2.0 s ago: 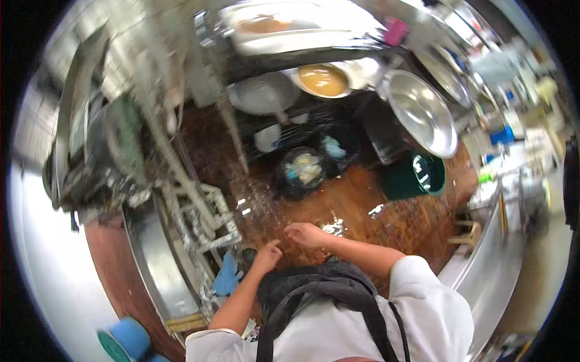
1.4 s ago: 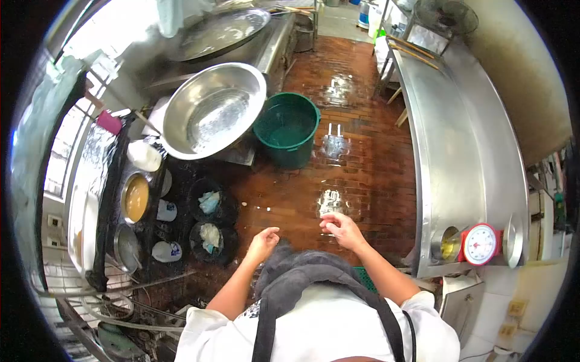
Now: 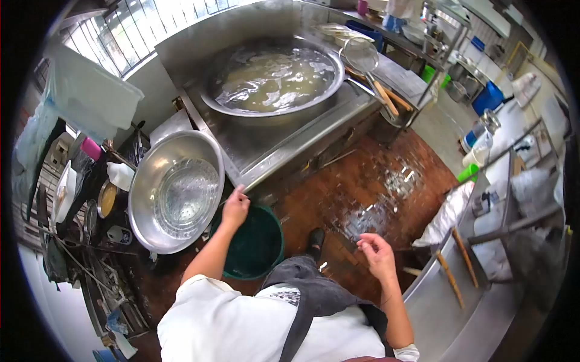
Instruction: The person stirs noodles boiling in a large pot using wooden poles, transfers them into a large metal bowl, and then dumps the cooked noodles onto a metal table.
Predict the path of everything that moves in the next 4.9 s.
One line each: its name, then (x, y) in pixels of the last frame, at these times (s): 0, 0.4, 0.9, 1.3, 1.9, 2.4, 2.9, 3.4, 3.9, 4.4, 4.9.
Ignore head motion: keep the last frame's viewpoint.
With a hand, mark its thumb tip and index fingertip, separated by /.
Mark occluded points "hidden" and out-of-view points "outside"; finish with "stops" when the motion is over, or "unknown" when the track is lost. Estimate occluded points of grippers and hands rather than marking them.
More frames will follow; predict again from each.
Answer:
long wooden pole: (388, 92) (388, 92) (389, 85) (380, 88) (418, 92) (421, 86) (424, 87) (437, 92) (440, 96) (438, 85) (437, 82)
long wooden pole: (391, 91) (391, 91) (392, 82) (383, 86) (420, 89) (423, 83) (426, 85) (438, 87) (440, 89) (439, 79) (438, 76)
left hand: (248, 202)/(242, 188) (349, 177)/(355, 164) (387, 116)/(382, 120) (398, 111)/(391, 120) (397, 113)/(389, 119) (400, 114)/(394, 118) (412, 126)/(411, 126) (406, 113)/(406, 111) (393, 105)/(395, 104) (402, 100)/(405, 97) (394, 104)/(396, 101)
right hand: (364, 244)/(361, 238) (397, 161)/(394, 156) (406, 98)/(407, 91) (405, 107)/(403, 99) (459, 110)/(458, 108) (463, 105)/(462, 103) (466, 107)/(464, 105) (475, 112)/(473, 110) (478, 118)/(477, 116) (477, 111)/(476, 107) (478, 110)/(476, 107)

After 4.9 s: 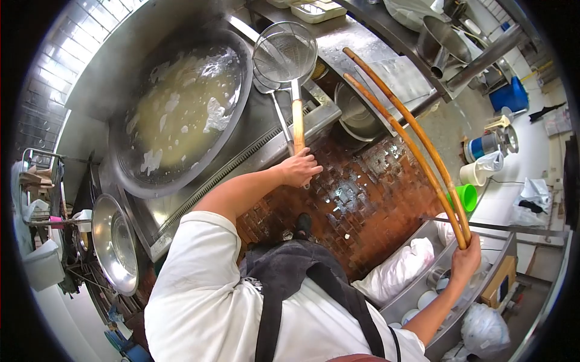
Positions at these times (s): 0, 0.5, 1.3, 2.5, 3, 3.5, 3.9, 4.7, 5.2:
long wooden pole: (415, 150) (296, 124) (121, 228) (150, 152) (160, 179) (116, 219) (132, 186) (125, 189) (112, 210)
long wooden pole: (422, 136) (300, 94) (189, 129) (196, 89) (210, 103) (170, 112) (170, 123) (169, 118) (153, 155)
left hand: (310, 177)/(318, 171) (338, 200)/(340, 180) (136, 262)/(127, 251) (150, 173)/(149, 168) (159, 207)/(157, 197) (113, 261)/(110, 244) (131, 205)/(134, 204) (128, 223)/(125, 212) (123, 258)/(118, 245)
right hand: (466, 244)/(468, 235) (382, 219)/(383, 205) (243, 162)/(248, 150) (210, 86)/(215, 86) (231, 102)/(236, 101) (206, 125)/(200, 108) (184, 125)/(191, 123) (184, 118)/(185, 115) (174, 158)/(172, 152)

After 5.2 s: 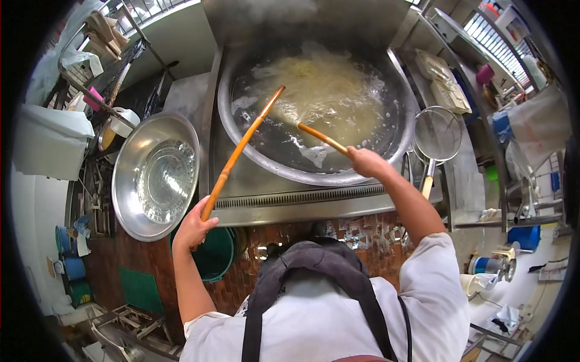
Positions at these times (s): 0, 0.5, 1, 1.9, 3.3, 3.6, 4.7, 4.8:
long wooden pole: (236, 156) (267, 152) (316, 120) (324, 153) (231, 178) (260, 172) (315, 143) (313, 154)
long wooden pole: (326, 139) (432, 141) (381, 121) (416, 134) (372, 161) (426, 170) (384, 121) (389, 130)
left hand: (217, 223)/(210, 199) (245, 199)/(241, 173) (309, 133)/(306, 131) (307, 179)/(311, 161) (203, 254)/(196, 229) (231, 221)/(229, 198) (298, 161)/(300, 154) (294, 177)/(297, 169)
right hand: (355, 163)/(351, 155) (469, 184)/(471, 172) (395, 137)/(393, 137) (442, 173)/(444, 166) (431, 197)/(432, 185) (471, 212)/(474, 203) (398, 130)/(399, 134) (409, 141)/(409, 146)

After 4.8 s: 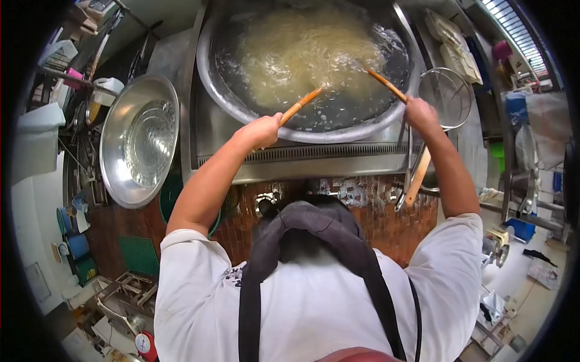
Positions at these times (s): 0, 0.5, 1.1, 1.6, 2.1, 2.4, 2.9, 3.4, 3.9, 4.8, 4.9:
long wooden pole: (295, 108) (261, 146) (227, 115) (283, 53) (216, 117) (199, 130) (215, 126) (295, 84) (313, 54) (287, 127) (272, 135)
long wooden pole: (388, 85) (418, 117) (357, 89) (342, 53) (323, 77) (296, 97) (398, 111) (383, 82) (364, 48) (409, 104) (402, 109)
left hand: (274, 133)/(278, 124) (230, 186)/(237, 161) (210, 153)/(208, 138) (274, 68)/(272, 66) (199, 185)/(196, 166) (185, 200)/(181, 179) (188, 192)/(184, 167) (281, 106)/(283, 97) (304, 70)/(304, 66) (262, 163)/(270, 140) (245, 168)/(252, 144)
right hand: (410, 101)/(410, 106) (452, 159)/(455, 153) (388, 118)/(390, 118) (353, 65)/(355, 66) (342, 98)/(342, 94) (316, 121)/(317, 114) (458, 184)/(458, 160) (400, 108)/(400, 107) (378, 63)/(377, 63) (440, 158)/(445, 153) (438, 171)/(442, 163)

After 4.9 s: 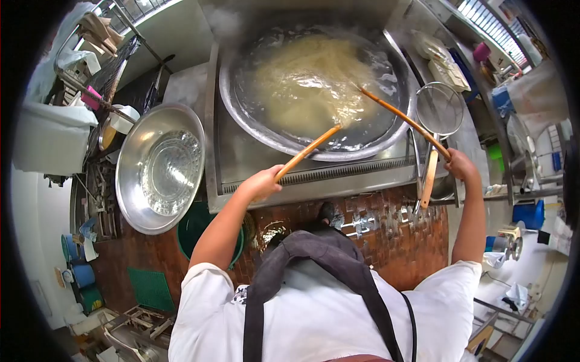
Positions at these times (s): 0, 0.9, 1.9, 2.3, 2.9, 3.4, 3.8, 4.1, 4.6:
long wooden pole: (303, 154) (211, 174) (328, 103) (331, 102) (323, 155) (242, 199) (225, 197) (231, 188) (267, 162)
long wooden pole: (408, 120) (308, 137) (372, 95) (371, 80) (407, 130) (399, 141) (329, 147) (323, 134) (404, 96)
left hand: (279, 185)/(285, 163) (199, 245)/(192, 222) (320, 117)/(316, 116) (321, 119)/(320, 116) (296, 187)/(304, 170) (206, 258)/(203, 245) (206, 266)/(204, 264) (221, 256)/(213, 251) (260, 228)/(252, 229)
right hand: (446, 166)/(448, 159) (339, 173)/(342, 162) (383, 107)/(384, 106) (385, 89)/(384, 91) (431, 151)/(432, 150) (431, 182)/(435, 174) (345, 174)/(350, 167) (351, 160)/(358, 153) (466, 119)/(461, 110)

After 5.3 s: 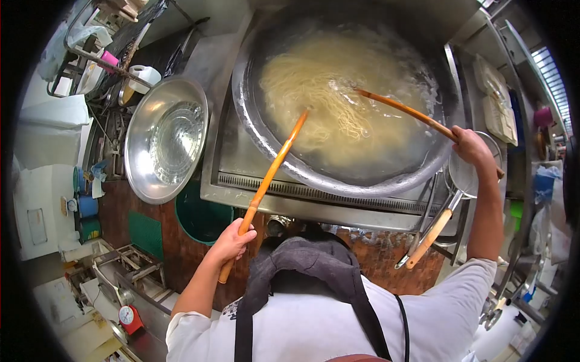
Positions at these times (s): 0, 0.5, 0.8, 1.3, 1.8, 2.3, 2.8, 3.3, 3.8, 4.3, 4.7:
long wooden pole: (267, 179) (273, 163) (290, 168) (268, 169) (260, 162) (320, 140) (260, 183) (209, 198) (226, 180) (272, 191) (285, 163)
long wooden pole: (426, 119) (463, 126) (479, 142) (388, 88) (414, 120) (448, 162) (429, 160) (347, 151) (413, 160) (440, 106) (372, 109)
left hand: (255, 234)/(250, 232) (248, 227)/(243, 206) (253, 233)/(249, 212) (246, 251)/(240, 234) (251, 217)/(240, 194) (316, 159)/(315, 135) (233, 220)/(237, 196) (201, 257)/(200, 239) (225, 232)/(223, 223) (271, 223)/(266, 224) (295, 169)/(290, 169)
right hand: (456, 147)/(456, 137) (497, 177)/(501, 167) (495, 163)/(496, 158) (406, 105)/(403, 101) (440, 143)/(438, 139) (474, 233)/(478, 224) (443, 215)/(449, 208) (368, 183)/(370, 175) (458, 201)/(458, 189) (475, 134)/(474, 124) (391, 129)/(391, 122)

